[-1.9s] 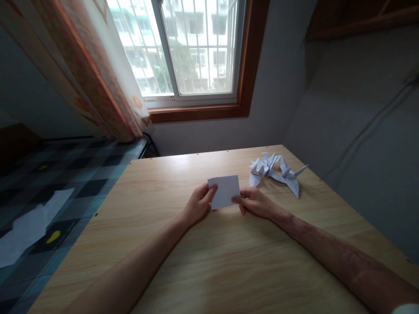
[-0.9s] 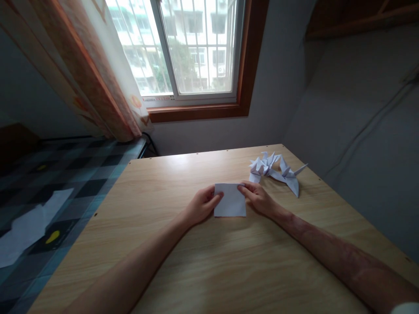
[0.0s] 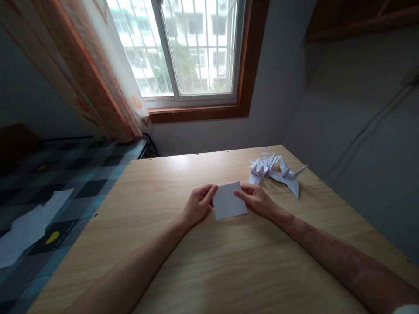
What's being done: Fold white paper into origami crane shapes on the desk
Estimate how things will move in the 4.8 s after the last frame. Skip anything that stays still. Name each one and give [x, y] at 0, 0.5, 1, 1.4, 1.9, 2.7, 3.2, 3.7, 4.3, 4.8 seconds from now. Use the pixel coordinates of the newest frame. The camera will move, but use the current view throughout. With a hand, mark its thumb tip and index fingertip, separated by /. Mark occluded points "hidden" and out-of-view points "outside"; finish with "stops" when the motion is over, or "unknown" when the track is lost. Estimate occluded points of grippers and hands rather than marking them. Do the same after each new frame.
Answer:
white folded paper sheet: [228, 201] [225, 198] [218, 192] [228, 200] [227, 194] [230, 215] [230, 204] [231, 195] [225, 190] [227, 192]
left hand: [219, 187]/[216, 200] [222, 190]/[222, 194] [215, 184]/[214, 188] [223, 191]/[221, 193] [216, 184]/[219, 187] [227, 198]/[226, 202] [221, 188]/[220, 196] [217, 184]/[218, 189] [210, 179]/[211, 179] [213, 183]/[217, 183]
right hand: [235, 192]/[236, 198] [233, 196]/[231, 199] [234, 191]/[245, 204] [234, 192]/[237, 197] [235, 190]/[234, 193] [235, 194]/[237, 201] [236, 189]/[239, 195] [238, 185]/[236, 184] [236, 189]/[234, 182] [239, 184]/[237, 180]

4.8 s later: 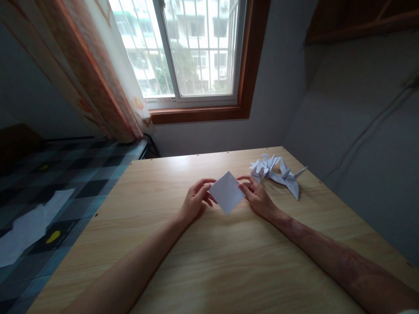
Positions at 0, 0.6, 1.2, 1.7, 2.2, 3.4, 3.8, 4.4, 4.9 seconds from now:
white folded paper sheet: [227, 193] [229, 198] [229, 204] [226, 201] [227, 203] [219, 206] stops
left hand: [213, 184]/[217, 184] [217, 189]/[221, 182] [221, 195]/[222, 181] [222, 192]/[222, 194] [222, 199]/[221, 189] [217, 196]/[219, 196] stops
right hand: [239, 185]/[236, 182] [239, 184]/[236, 184] [238, 188]/[233, 188] [245, 192]/[232, 187] [235, 192]/[234, 189] [234, 203]/[218, 195] [237, 206]/[218, 201] [235, 209]/[218, 204] [234, 212]/[219, 204]

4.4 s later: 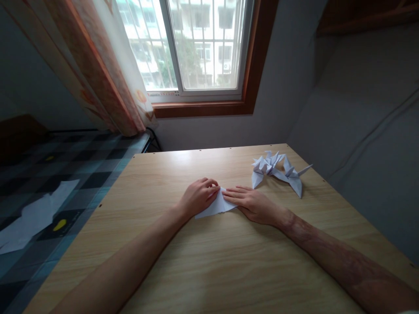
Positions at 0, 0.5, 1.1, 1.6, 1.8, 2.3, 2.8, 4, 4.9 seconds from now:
left hand: [218, 192]/[222, 192] [218, 191]/[222, 190] [218, 192]/[221, 191] [216, 193]/[221, 191] [216, 192]/[220, 190] [215, 191]/[221, 190] [214, 190]/[218, 188] [215, 189]/[210, 192] [208, 190]/[209, 191]
right hand: [236, 205]/[220, 199] [235, 207]/[220, 199] [234, 214]/[221, 197] [237, 222]/[226, 197] [241, 225]/[230, 199] [259, 234]/[245, 206] [262, 219]/[250, 212] [231, 203]/[225, 203] [226, 214]/[225, 202]

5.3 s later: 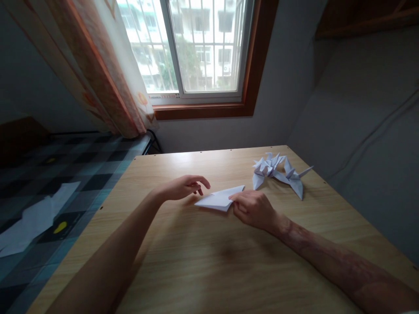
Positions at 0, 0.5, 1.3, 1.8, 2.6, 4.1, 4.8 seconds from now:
white folded paper sheet: [221, 200] [229, 180] [227, 198] [223, 200] stops
left hand: [201, 191]/[209, 190] [221, 182]/[220, 188] [219, 190]/[216, 191] [218, 192]/[222, 190] [218, 192]/[223, 188] [219, 193]/[224, 190] [223, 199]/[223, 190]
right hand: [235, 204]/[230, 203] [239, 186]/[238, 190] [237, 194]/[237, 193] [240, 202]/[223, 190] [246, 204]/[223, 195] [240, 224]/[228, 197] [261, 234]/[247, 213]

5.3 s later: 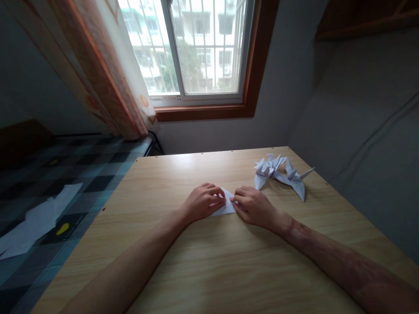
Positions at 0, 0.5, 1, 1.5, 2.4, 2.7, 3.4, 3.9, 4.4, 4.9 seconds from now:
white folded paper sheet: [225, 203] [227, 203] [228, 204] [226, 200] [220, 185] [226, 191] [233, 195] [235, 196] [232, 201] [232, 199]
left hand: [225, 203]/[224, 203] [227, 216]/[225, 202] [222, 219]/[226, 203] [218, 208]/[221, 201] [215, 186]/[216, 186] [222, 188]/[223, 191] [229, 197]/[226, 198] [225, 197]/[225, 192] [228, 194]/[225, 195] [222, 195]/[224, 191]
right hand: [233, 203]/[232, 204] [238, 206]/[233, 203] [248, 208]/[237, 206] [245, 199]/[237, 195] [234, 196]/[238, 178] [227, 199]/[235, 182] [234, 199]/[233, 188] [235, 191]/[236, 183] [235, 193]/[235, 190] [241, 195]/[234, 187]

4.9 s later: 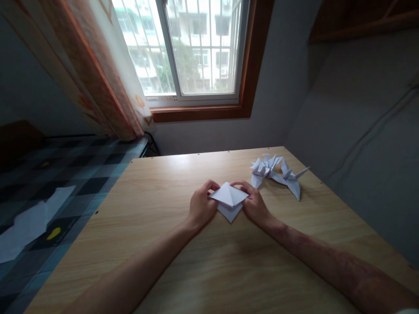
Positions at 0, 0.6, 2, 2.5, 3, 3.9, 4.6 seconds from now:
white folded paper sheet: [229, 200] [230, 196] [238, 191] [240, 192] [237, 194] [233, 202] [234, 200]
left hand: [219, 196]/[221, 191] [224, 202]/[226, 185] [226, 190]/[224, 193] [226, 191]/[223, 185] [223, 187]/[221, 184] [222, 200]/[224, 199] [225, 198]/[230, 189]
right hand: [238, 196]/[231, 188] [240, 194]/[234, 183] [234, 195]/[233, 196] [233, 195]/[232, 191] [235, 195]/[233, 198] [238, 193]/[230, 190] [236, 191]/[230, 184]

